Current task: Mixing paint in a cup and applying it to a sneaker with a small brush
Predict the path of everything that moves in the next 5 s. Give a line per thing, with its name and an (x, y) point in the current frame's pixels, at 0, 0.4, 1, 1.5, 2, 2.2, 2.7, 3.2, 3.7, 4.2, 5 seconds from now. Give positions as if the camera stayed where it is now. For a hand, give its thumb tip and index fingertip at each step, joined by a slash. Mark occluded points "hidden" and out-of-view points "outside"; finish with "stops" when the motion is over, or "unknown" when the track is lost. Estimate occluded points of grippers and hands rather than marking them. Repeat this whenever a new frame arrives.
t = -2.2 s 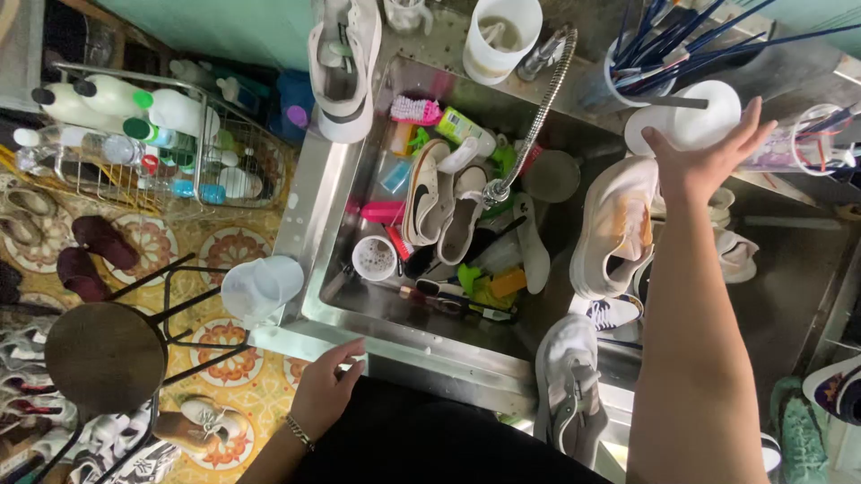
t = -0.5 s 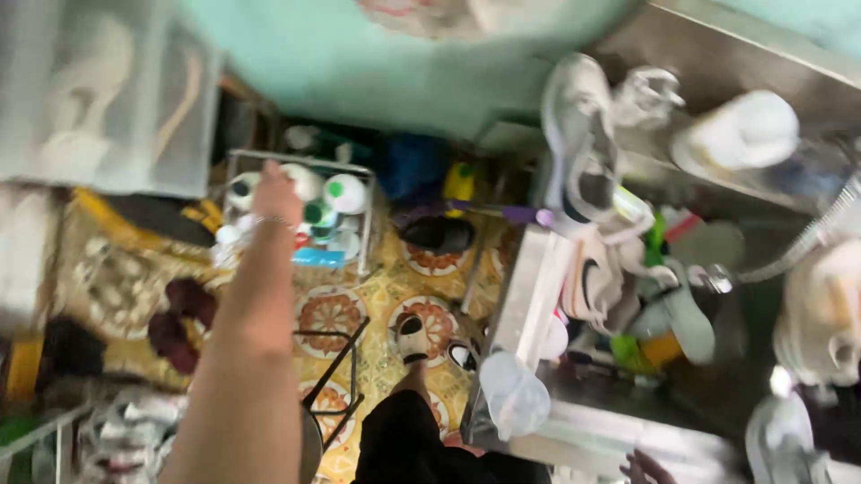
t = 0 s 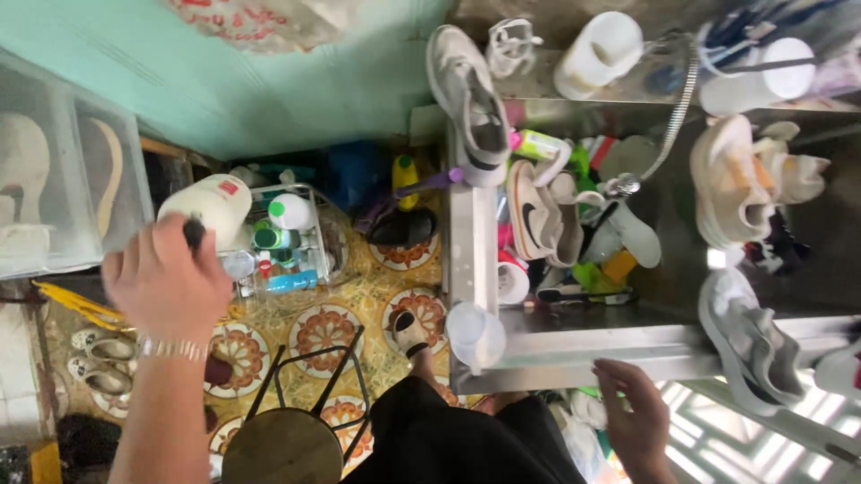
white bottle with red label: (209, 210) (527, 426) (652, 459) (626, 459) (583, 383) (565, 348) (549, 329) (546, 327) (545, 333) (545, 335) (529, 385)
black bottle cap: (194, 233) (476, 442) (598, 463) (546, 443) hidden hidden hidden hidden hidden hidden (481, 375)
left hand: (201, 220)/(183, 219) (513, 483)/(497, 434) outside/(603, 483) (617, 459)/(558, 469) (404, 440)/(421, 445) (392, 429)/(413, 404) (385, 378)/(390, 374) (381, 366)/(388, 364) (382, 365)/(386, 362) (393, 370)/(395, 359) (488, 394)/(478, 356)
right hand: (600, 376)/(596, 366) (511, 436)/(548, 364) (650, 482)/(638, 407) outside/(636, 415) (617, 423)/(614, 363) (615, 375)/(595, 327) (598, 347)/(560, 317) (593, 361)/(570, 323) (586, 364)/(574, 336) (593, 368)/(585, 346) (513, 441)/(551, 386)

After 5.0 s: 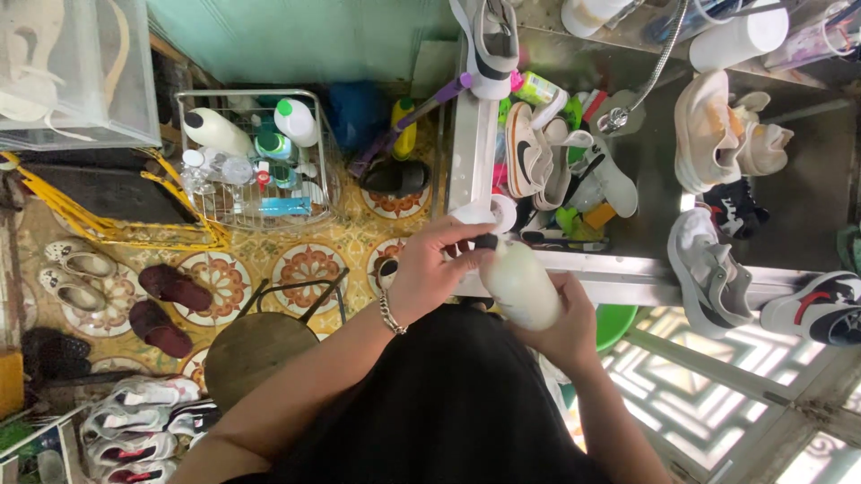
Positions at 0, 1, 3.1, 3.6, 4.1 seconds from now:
white bottle with red label: (519, 284) (471, 276) (251, 126) stops
black bottle cap: (486, 242) (463, 253) (240, 117) stops
red and white spray nozzle: (262, 173) (262, 173) hidden (259, 189) (381, 170)
left hand: (493, 250)/(486, 219) (460, 338)/(439, 231) (280, 190)/(276, 193) (255, 198)/(250, 198) (358, 189)/(368, 164)
right hand: (502, 324)/(540, 282) (443, 327)/(478, 254) unknown

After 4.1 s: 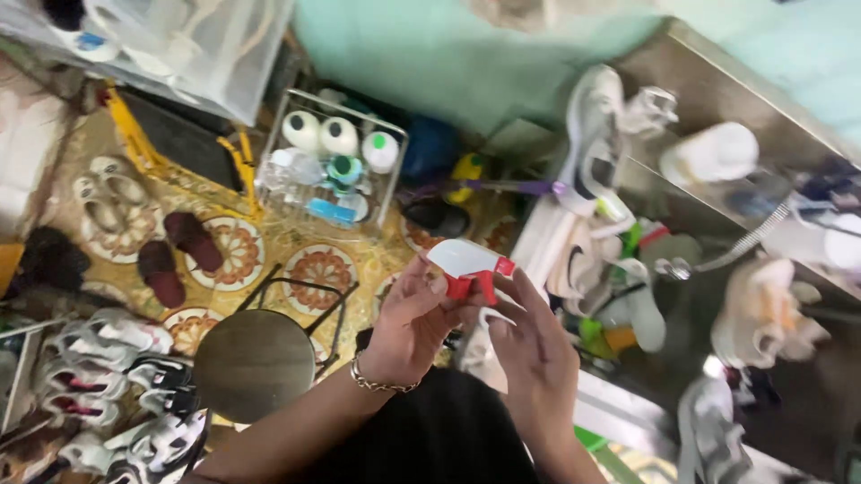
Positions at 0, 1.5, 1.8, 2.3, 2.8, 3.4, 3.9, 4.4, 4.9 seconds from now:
translucent plastic measuring cup: (507, 321) (507, 321) (507, 321) (507, 321) (485, 320) (494, 338) (497, 374) (525, 360) (619, 373)
red and white spray nozzle: (468, 265) (333, 224) stops
green and white toothbrush: hidden hidden hidden hidden (612, 341) (612, 341) (612, 341) (602, 346) (717, 398)
left hand: (444, 279)/(456, 252) (341, 229)/(322, 234) (349, 244)/(338, 257) (496, 358)/(480, 289) (508, 345)/(465, 319) (513, 361)/(488, 343) (497, 393)/(492, 404) (527, 384)/(504, 401) (613, 396)/(579, 405)
right hand: (495, 326)/(518, 276) (615, 419)/(617, 398) (593, 428)/(595, 407) (604, 424)/(612, 412) (627, 358)/(627, 353) (554, 338)/(551, 335) (530, 310)/(527, 311) (631, 356)/(620, 355) (781, 452)/(777, 445)

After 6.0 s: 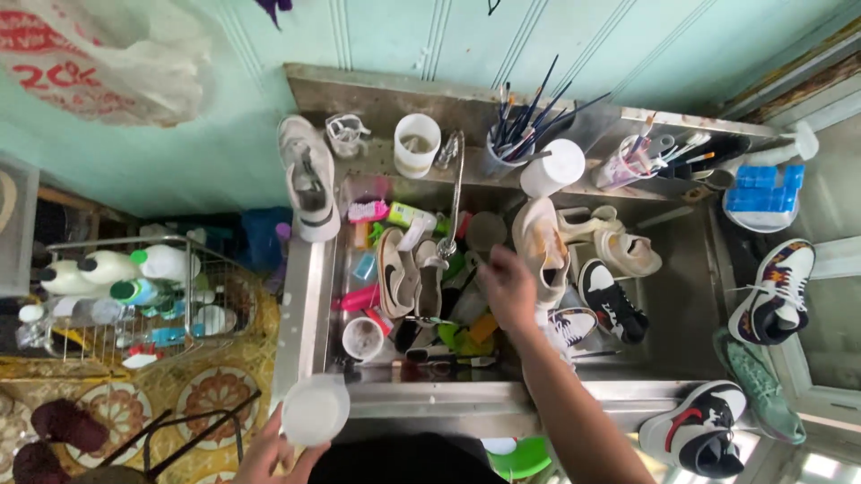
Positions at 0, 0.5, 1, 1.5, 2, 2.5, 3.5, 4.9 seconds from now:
translucent plastic measuring cup: (315, 410) (323, 412) (333, 414) (347, 405) (339, 429) (325, 436) (294, 454) (288, 459)
thin dark blue paintbrush: hidden (511, 110) (624, 92) (503, 330) (424, 432) outside outside outside
right hand: (481, 268)/(492, 253) (503, 122)/(522, 105) (674, 105)/(668, 91) (457, 398)/(453, 392) (374, 439)/(382, 423) outside outside outside

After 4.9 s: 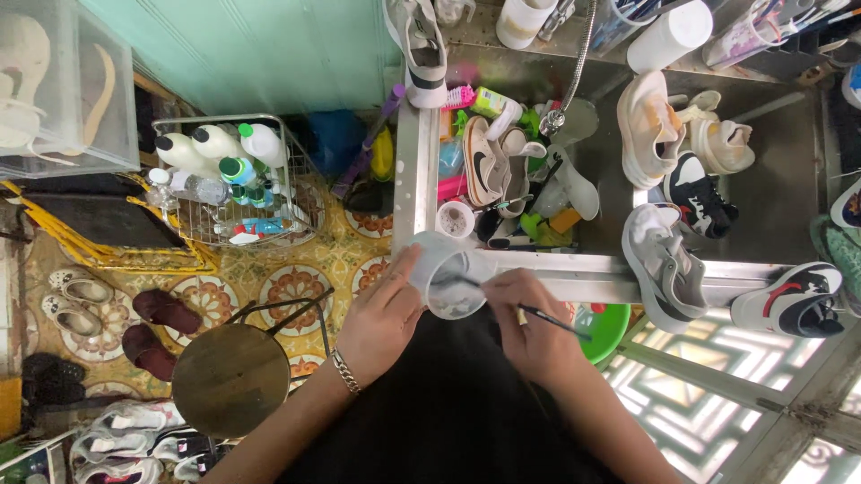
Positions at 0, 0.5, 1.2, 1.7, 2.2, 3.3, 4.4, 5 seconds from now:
translucent plastic measuring cup: (449, 276) (452, 277) (449, 279) (454, 281) (496, 263) (570, 237) (554, 245) (557, 244)
thin dark blue paintbrush: (522, 307) (524, 307) (512, 340) (524, 317) (552, 299) (654, 284) (634, 271) (652, 280)
left hand: (423, 294)/(406, 310) (429, 292)/(408, 308) (424, 301)/(405, 310) (431, 299)/(410, 314) (473, 283)/(452, 300) (536, 262)/(531, 286) (517, 271)/(515, 292) (527, 273)/(519, 292)
right hand: (485, 296)/(477, 300) (486, 287)/(485, 299) (471, 306)/(465, 316) (490, 304)/(486, 310) (538, 293)/(535, 298) (628, 271)/(623, 277) (629, 262)/(623, 274) (621, 272)/(626, 277)

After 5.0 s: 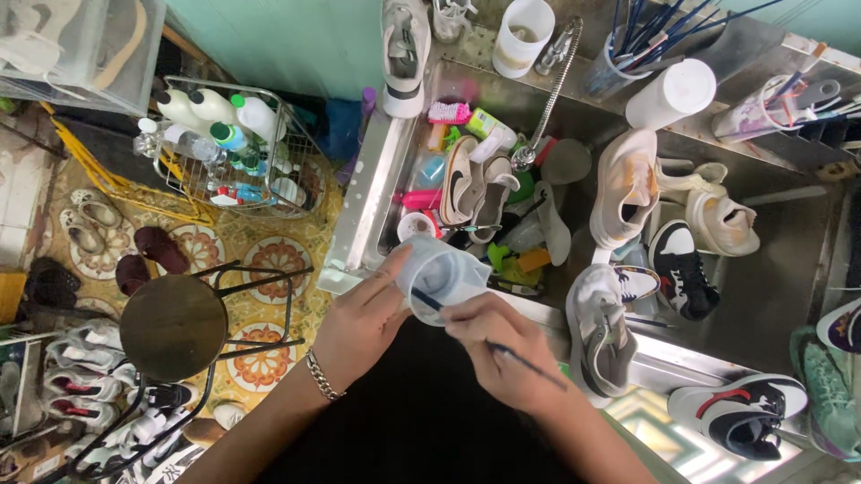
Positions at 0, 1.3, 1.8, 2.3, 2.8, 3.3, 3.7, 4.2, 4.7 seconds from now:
thin dark blue paintbrush: (490, 342) (509, 327) (499, 312) (510, 331) (500, 329) (495, 341) (464, 349) (482, 334) (492, 320)
left hand: (403, 301)/(384, 316) (411, 299)/(383, 316) (396, 290)/(376, 311) (386, 295)/(380, 319) (396, 298)/(388, 317) (399, 286)/(394, 304) (399, 283)/(391, 301) (400, 297)/(370, 316) (399, 301)/(368, 321)
right hand: (463, 324)/(464, 330) (469, 303)/(463, 311) (471, 304)/(461, 309) (477, 310)/(482, 317) (473, 314)/(472, 322) (467, 308)/(457, 319) (443, 327)/(437, 326) (455, 311)/(442, 320) (448, 296)/(456, 315)

